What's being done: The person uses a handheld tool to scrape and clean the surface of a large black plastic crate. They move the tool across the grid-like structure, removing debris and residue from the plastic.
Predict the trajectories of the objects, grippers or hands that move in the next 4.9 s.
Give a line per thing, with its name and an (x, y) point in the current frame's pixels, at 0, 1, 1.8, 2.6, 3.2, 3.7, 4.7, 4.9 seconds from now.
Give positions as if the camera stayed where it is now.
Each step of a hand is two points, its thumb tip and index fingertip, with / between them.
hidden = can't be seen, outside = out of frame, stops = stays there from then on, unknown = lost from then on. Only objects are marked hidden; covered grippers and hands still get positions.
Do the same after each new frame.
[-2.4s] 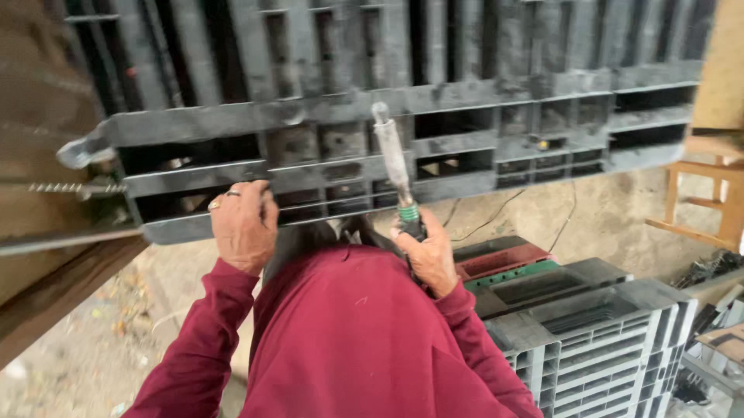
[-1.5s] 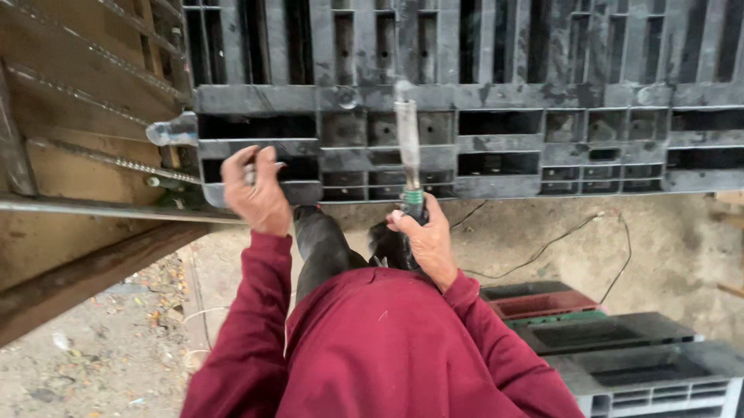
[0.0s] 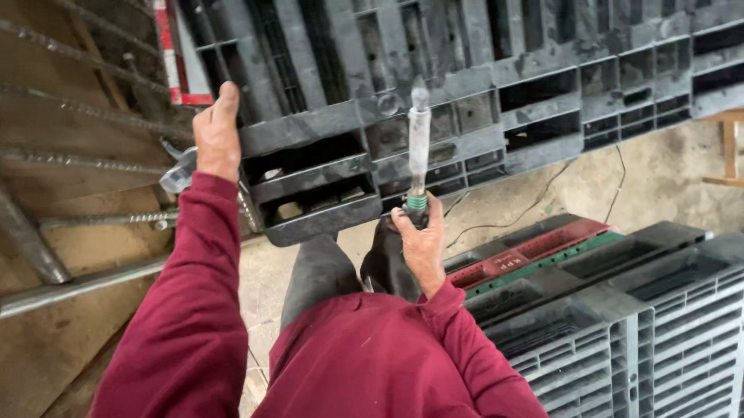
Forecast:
large black plastic pallet: (430, 75) (374, 74) (347, 65) (397, 123) (383, 142) (367, 60) (384, 42) (383, 42)
green-handled soldering iron: (417, 183) (468, 206) (511, 146) (450, 263) (447, 278) (490, 284) (572, 215) (584, 207)
left hand: (228, 90)/(236, 123) (245, 188)/(265, 188) (285, 162)/(307, 185) (364, 159)/(348, 155) (355, 146)/(329, 151) (369, 195)/(337, 206) (413, 189)/(394, 204) (417, 188)/(396, 204)
right hand: (396, 211)/(411, 194) (441, 229)/(459, 211) (480, 184)/(499, 168) (427, 290)/(435, 281) (427, 299)/(441, 294) (465, 294)/(480, 293) (553, 231)/(577, 222) (559, 227)/(581, 218)

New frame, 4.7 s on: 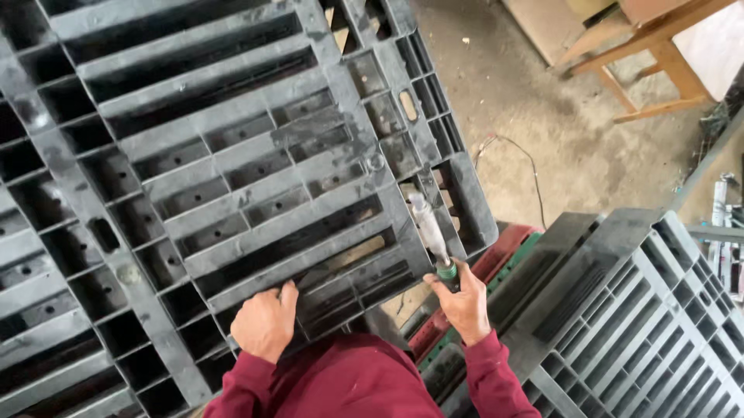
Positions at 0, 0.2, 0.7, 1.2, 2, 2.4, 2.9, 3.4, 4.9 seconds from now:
large black plastic pallet: (215, 174) (216, 174) (210, 192) (155, 233) (116, 242) (133, 256) (159, 238) (118, 239) (118, 239)
green-handled soldering iron: (438, 252) (444, 242) (446, 208) (417, 225) (254, 233) (236, 231) (233, 245) (294, 221) (311, 207)
left hand: (291, 282)/(285, 299) (295, 279)/(288, 299) (298, 266)/(297, 286) (247, 289)/(232, 293) (186, 293)/(185, 279) (198, 291)/(199, 280) (200, 296)/(202, 283) (173, 288)/(162, 278) (189, 229)/(163, 213)
right hand: (429, 272)/(446, 256) (432, 267)/(446, 252) (435, 238)/(450, 224) (408, 261)/(419, 249) (255, 274)/(257, 247) (244, 266)/(256, 251) (243, 280)/(255, 265) (296, 266)/(300, 251) (337, 242)/(331, 214)

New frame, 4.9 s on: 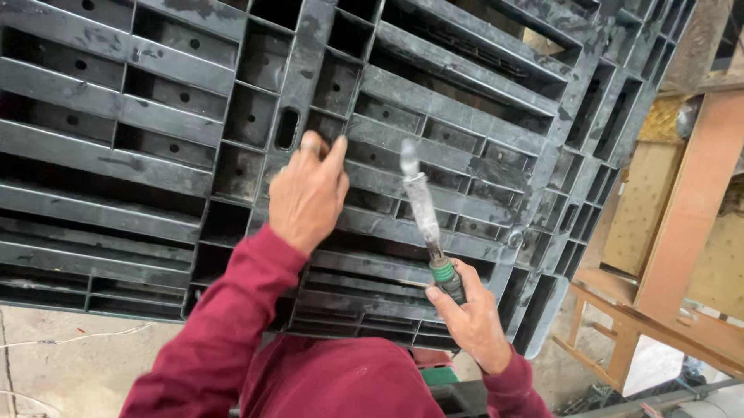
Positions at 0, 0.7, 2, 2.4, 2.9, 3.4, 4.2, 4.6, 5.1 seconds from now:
green-handled soldering iron: (432, 244) (417, 234) stops
crumpled white rag: hidden hidden (307, 63) (299, 62) (292, 64) stops
left hand: (343, 170)/(343, 140) (345, 242)/(345, 227) (314, 82)/(298, 30) (315, 88)/(286, 35) (340, 199)/(326, 167) (348, 213)/(331, 178) stops
right hand: (431, 292)/(441, 265) (428, 276)/(441, 242) (428, 270)/(443, 236) (430, 265)/(448, 229) (424, 265)/(438, 231) (429, 270)/(441, 239) stops

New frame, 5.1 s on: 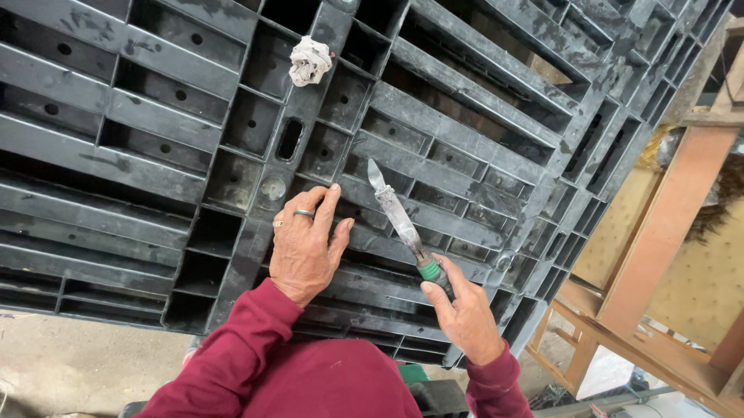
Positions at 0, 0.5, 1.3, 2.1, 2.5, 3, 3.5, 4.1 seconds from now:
green-handled soldering iron: (415, 246) (420, 243) (415, 245) (403, 251) (403, 250) (400, 251) (391, 255) (380, 258)
left hand: (348, 222)/(336, 186) (293, 223)/(300, 212) (352, 252)/(315, 218) (348, 245)/(311, 208) (348, 245)/(312, 209) (341, 238)/(315, 205) (339, 174)/(338, 150) (337, 171)/(333, 148)
right hand: (426, 283)/(435, 256) (429, 280)/(438, 252) (425, 285)/(435, 254) (408, 289)/(413, 266) (408, 289)/(413, 265) (407, 293)/(408, 269) (395, 293)/(400, 270) (381, 295)/(387, 275)

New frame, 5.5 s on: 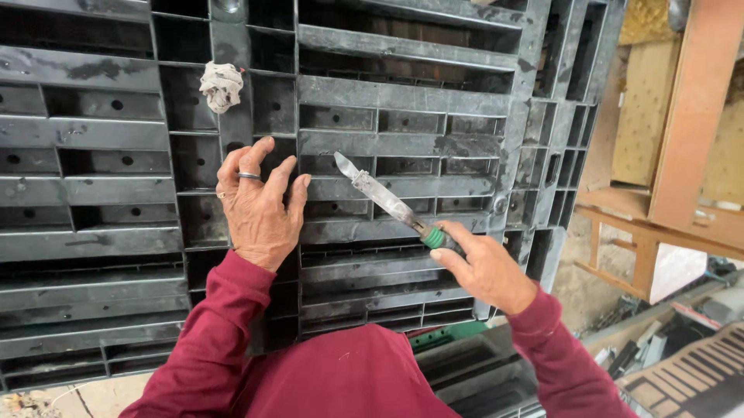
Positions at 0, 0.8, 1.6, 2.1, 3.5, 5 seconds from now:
green-handled soldering iron: (415, 224) (453, 249) (410, 239) (403, 236) (396, 239) (393, 239)
right hand: (436, 253)/(436, 225) (460, 289)/(449, 267) (431, 272)/(409, 253) (427, 261)/(401, 248) (415, 267)/(392, 251) (413, 267)/(389, 252)

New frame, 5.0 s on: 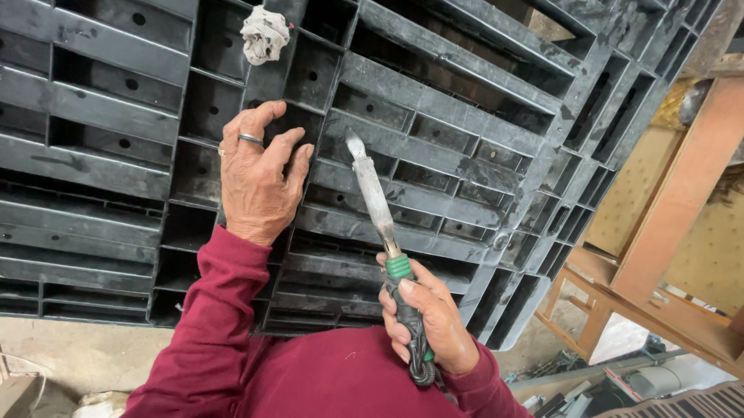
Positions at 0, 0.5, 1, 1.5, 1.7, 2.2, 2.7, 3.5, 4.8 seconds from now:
green-handled soldering iron: (391, 246) (401, 243) (396, 241) (399, 241) (398, 242) (396, 247) (397, 252) (393, 249) (426, 253)
left hand: (308, 152)/(300, 135) (306, 149)/(300, 136) (308, 152)/(301, 136) (308, 150)/(301, 136) (309, 151)/(302, 137) (309, 150)/(302, 135) (309, 151)/(303, 136) (308, 149)/(302, 134) (346, 141)/(313, 123)
right hand: (405, 283)/(381, 258) (409, 286)/(407, 241) (397, 279)/(412, 234) (401, 283)/(416, 240) (401, 282)/(414, 240) (401, 287)/(396, 251) (413, 289)/(391, 261) (409, 284)/(385, 257) (424, 296)/(425, 258)

